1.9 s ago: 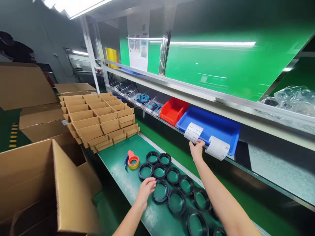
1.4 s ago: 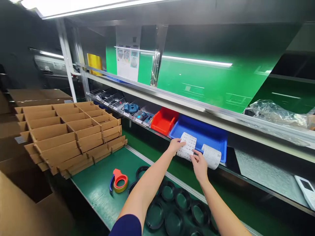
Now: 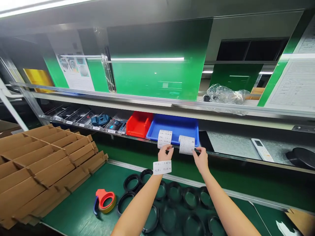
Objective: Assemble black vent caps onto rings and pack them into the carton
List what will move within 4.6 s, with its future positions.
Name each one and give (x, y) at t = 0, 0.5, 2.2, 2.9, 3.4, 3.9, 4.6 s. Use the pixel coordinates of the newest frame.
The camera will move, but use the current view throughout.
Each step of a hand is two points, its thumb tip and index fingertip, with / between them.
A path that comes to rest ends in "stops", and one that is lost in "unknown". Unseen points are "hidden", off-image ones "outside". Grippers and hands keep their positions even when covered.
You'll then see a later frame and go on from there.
white weight label: (162, 167) (172, 156) hidden hidden hidden hidden hidden
white QR code label: (187, 149) (190, 155) hidden hidden hidden hidden hidden
left hand: (172, 149)/(172, 146) (186, 148)/(186, 147) unknown
right hand: (192, 151)/(196, 150) (196, 158)/(196, 153) unknown

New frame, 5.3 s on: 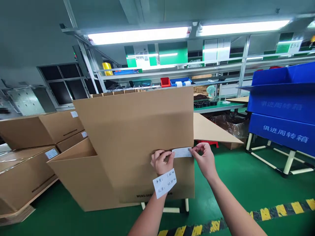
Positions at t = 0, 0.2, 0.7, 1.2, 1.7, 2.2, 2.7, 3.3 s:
white weight label: (164, 183) (166, 182) (169, 181) (165, 183) (166, 194) (185, 167) (182, 162) (183, 161)
left hand: (172, 153)/(171, 154) (172, 152)/(171, 154) (173, 152)/(172, 154) (168, 152)/(157, 152) (171, 158)/(167, 157) (174, 164)/(175, 167) (173, 160)/(174, 162) (174, 161)/(174, 162)
right hand: (191, 149)/(197, 148) (190, 148)/(197, 147) (189, 148)/(196, 148) (183, 154)/(183, 157) (174, 190)/(178, 192) (195, 165)/(195, 166) (191, 158)/(192, 159) (191, 158)/(193, 159)

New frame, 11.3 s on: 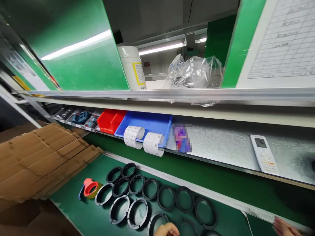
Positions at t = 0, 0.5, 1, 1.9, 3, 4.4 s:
black round vent cap: hidden hidden (228, 185) (169, 219) outside (208, 209)

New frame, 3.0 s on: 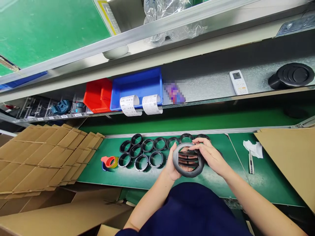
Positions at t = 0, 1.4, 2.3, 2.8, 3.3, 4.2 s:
black round vent cap: (188, 160) (203, 138) (208, 137) stops
black round vent cap: (297, 112) (297, 112) (297, 112) (254, 114) (203, 116) (189, 152)
left hand: (175, 143)/(192, 149) (182, 151)/(187, 156) unknown
right hand: (200, 148)/(190, 149) (198, 144)/(203, 131) (237, 112)/(237, 111) unknown

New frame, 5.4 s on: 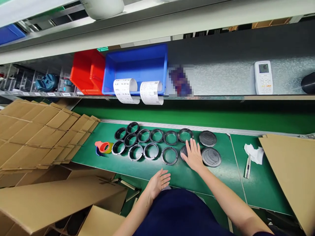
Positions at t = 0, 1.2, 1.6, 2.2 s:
black round vent cap: (187, 153) hidden outside outside
black round vent cap: (211, 157) hidden hidden outside
black plastic ring: (187, 156) hidden outside outside

